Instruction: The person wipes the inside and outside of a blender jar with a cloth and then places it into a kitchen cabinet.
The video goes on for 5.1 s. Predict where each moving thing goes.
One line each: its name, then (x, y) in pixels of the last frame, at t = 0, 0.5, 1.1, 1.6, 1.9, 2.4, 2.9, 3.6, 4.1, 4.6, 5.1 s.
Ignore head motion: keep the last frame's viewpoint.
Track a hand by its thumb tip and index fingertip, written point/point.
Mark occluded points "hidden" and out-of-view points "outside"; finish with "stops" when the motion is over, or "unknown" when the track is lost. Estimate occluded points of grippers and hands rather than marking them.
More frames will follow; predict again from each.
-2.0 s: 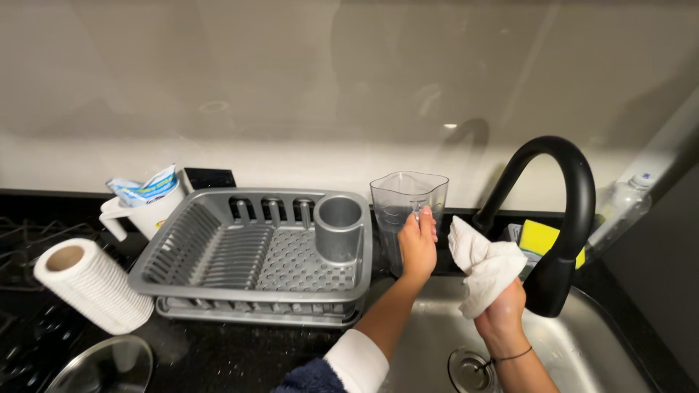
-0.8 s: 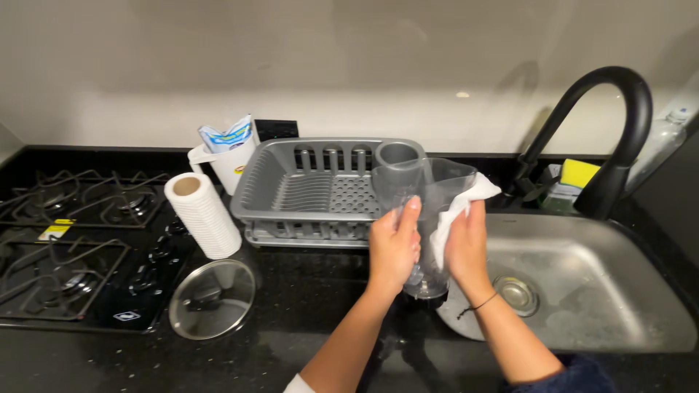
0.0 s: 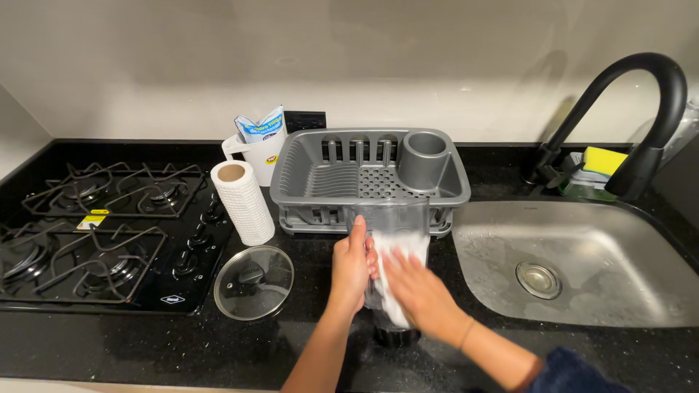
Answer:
clear plastic blender jar: (395, 262) (397, 250) (380, 239) (375, 230) (380, 226) (400, 253) (376, 231) (383, 245) (391, 237) (396, 220) (385, 236)
white cloth: (398, 267) (399, 232) (389, 238) (394, 237) (398, 269) (407, 213) (391, 270) (428, 256) (404, 268) (392, 260) (418, 230)
left hand: (359, 216)/(373, 247) (359, 205)/(373, 235) (340, 197)/(354, 224) (329, 201)/(347, 226) (327, 200)/(345, 226) (351, 215)/(363, 245) (322, 206)/(336, 236) (325, 194)/(329, 225) (355, 180)/(358, 201) (335, 207)/(351, 227) (308, 205)/(328, 236)
right hand: (391, 287)/(378, 263) (388, 234)/(382, 207) (381, 249)/(373, 219) (401, 231)/(406, 202) (407, 252)/(415, 223) (424, 199)/(413, 210) (413, 255)/(402, 270) (413, 230)/(407, 229) (402, 249)/(396, 247) (409, 246)/(407, 228) (425, 208)/(410, 202)

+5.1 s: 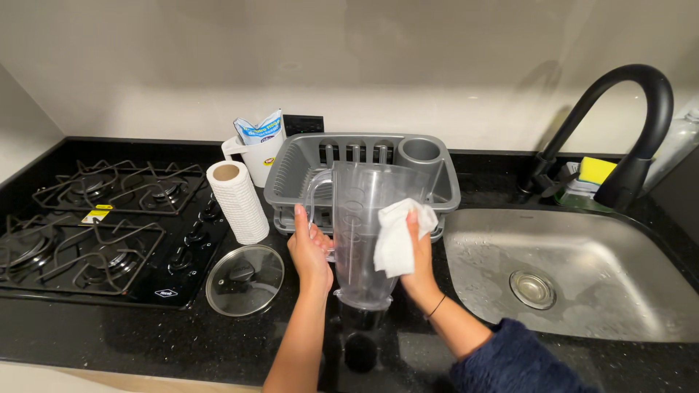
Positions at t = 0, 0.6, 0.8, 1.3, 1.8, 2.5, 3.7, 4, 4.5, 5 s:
clear plastic blender jar: (369, 240) (363, 242) (363, 241) (366, 240) (364, 229) (369, 221) (366, 220) (369, 229) (394, 209) (385, 215)
white cloth: (401, 235) (396, 231) (372, 251) (430, 196) (399, 242) (410, 234) (375, 269) (395, 250) (406, 234) (397, 216)
left hand: (295, 207)/(313, 238) (286, 218)/(307, 244) (290, 214)/(307, 240) (299, 207)/(316, 234) (286, 204)/(308, 229) (294, 191)/(310, 223) (292, 192)/(307, 222) (298, 197)/(312, 228) (399, 271)/(349, 232) (397, 289)/(362, 246)
right hand: (408, 213)/(395, 207) (403, 227)/(392, 221) (392, 234)/(392, 219) (414, 186)/(402, 186) (393, 233)/(383, 229) (392, 222)/(380, 223) (380, 242)/(371, 250) (393, 231)/(382, 242) (412, 213)/(402, 218) (409, 197)/(403, 191)

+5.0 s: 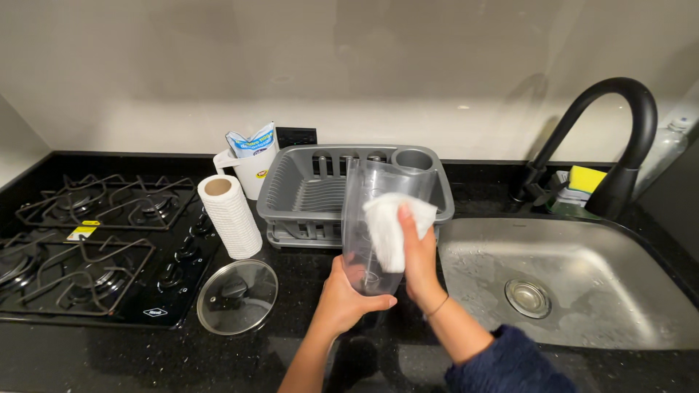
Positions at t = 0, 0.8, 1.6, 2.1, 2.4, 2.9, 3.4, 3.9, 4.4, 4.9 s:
clear plastic blender jar: (380, 226) (347, 225) (360, 236) (351, 229) (360, 237) (356, 238) (352, 243) (347, 236) (358, 237) (375, 237)
white cloth: (393, 227) (413, 229) (371, 195) (354, 260) (380, 188) (349, 245) (364, 226) (384, 190) (395, 159) (402, 159)
left hand: (394, 302)/(358, 258) (363, 281)/(334, 244) (358, 287)/(348, 250) (336, 280)/(340, 253) (346, 285)/(352, 258) (340, 282)/(350, 268) (340, 290)/(349, 262) (323, 282)/(348, 261) (334, 276)/(351, 269) (372, 302)/(351, 274)
right hand: (405, 209)/(398, 202) (414, 218)/(413, 213) (377, 210)/(363, 171) (364, 269)/(346, 242) (383, 201)/(373, 172) (355, 257)/(337, 231) (376, 236)/(368, 204) (395, 208)/(387, 169) (406, 170)/(401, 165) (414, 171)/(410, 157)

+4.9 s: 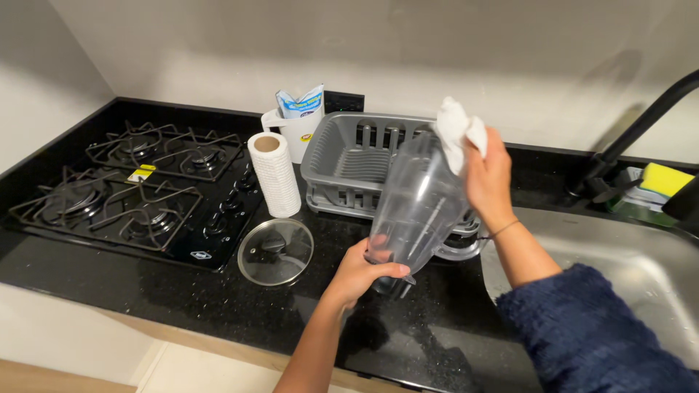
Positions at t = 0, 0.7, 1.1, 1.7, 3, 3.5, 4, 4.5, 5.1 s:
clear plastic blender jar: (418, 211) (409, 210) (393, 197) (390, 194) (376, 180) (388, 186) (389, 187) (393, 197) (386, 197)
white cloth: (459, 132) (428, 161) (390, 203) (401, 177) (437, 214) (449, 198) (453, 185) (457, 173) (434, 195)
left hand: (408, 274)/(388, 244) (410, 264)/(389, 239) (387, 257)/(376, 240) (404, 253)/(379, 227) (403, 244)/(365, 215) (413, 253)/(375, 221) (408, 255)/(368, 219) (402, 270)/(368, 227) (398, 248)/(379, 232)
right hand: (471, 145)/(468, 131) (412, 183)/(422, 143) (382, 231)/(373, 192) (409, 159)/(434, 140) (456, 214)/(437, 194) (468, 187)/(477, 171) (469, 160)/(456, 169) (455, 147)/(446, 149) (451, 186)/(440, 180)

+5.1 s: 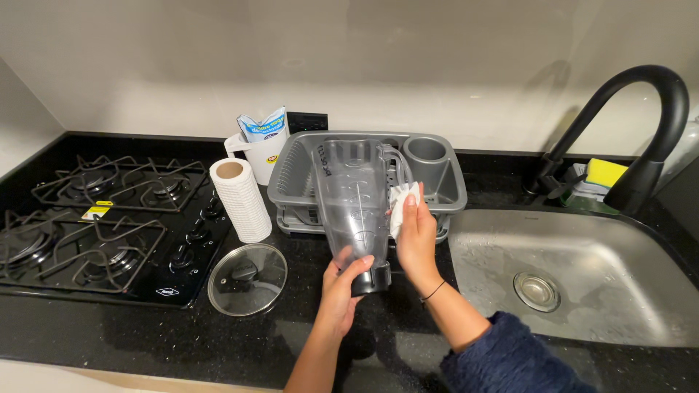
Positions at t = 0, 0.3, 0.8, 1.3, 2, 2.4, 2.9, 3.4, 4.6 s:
clear plastic blender jar: (355, 213) (360, 220) (328, 202) (316, 198) (307, 210) (308, 211) (304, 210) (301, 208) (310, 195)
white cloth: (401, 206) (408, 202) (388, 231) (368, 237) (365, 253) (362, 258) (357, 263) (362, 252) (363, 259)
left hand: (371, 263)/(352, 248) (354, 243)/(379, 253) (368, 223)/(331, 222) (355, 225)/(320, 222) (337, 228)/(312, 232) (338, 230)/(313, 233) (337, 232)/(314, 235) (336, 229)/(310, 232) (324, 240)/(323, 219)
right hand: (416, 197)/(405, 191) (420, 187)/(402, 199) (400, 226)/(388, 215) (371, 260)/(371, 225) (374, 279)/(364, 250) (371, 282)/(356, 258) (373, 283)/(355, 262) (375, 275)/(356, 254) (376, 287)/(367, 257)

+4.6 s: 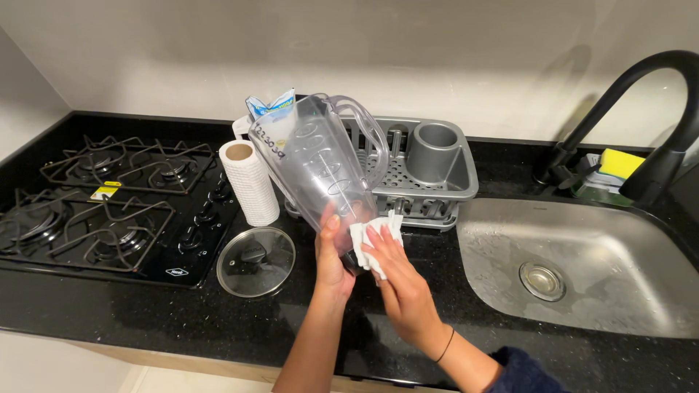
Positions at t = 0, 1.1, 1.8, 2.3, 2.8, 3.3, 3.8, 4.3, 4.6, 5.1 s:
clear plastic blender jar: (320, 177) (324, 184) (310, 174) (310, 174) (341, 160) (325, 170) (322, 169) (315, 168) (341, 164) (335, 159)
white cloth: (375, 241) (396, 237) (390, 227) (394, 235) (413, 228) (432, 221) (415, 227) (405, 236) (417, 240) (421, 231)
left hand: (335, 222)/(333, 202) (342, 225)/(337, 206) (338, 216)/(334, 197) (341, 217)/(333, 198) (366, 213)/(343, 190) (361, 189)/(325, 191) (341, 212)/(337, 186) (327, 210)/(327, 183) (334, 208)/(335, 180) (386, 199)/(344, 189)
right hand: (387, 269)/(378, 239) (400, 213)/(383, 226) (393, 231)/(381, 218) (394, 234)/(382, 221) (416, 223)/(400, 224) (445, 223)/(431, 224) (418, 215)/(399, 219) (408, 224)/(393, 226) (423, 229)/(402, 230) (427, 233)/(414, 211)

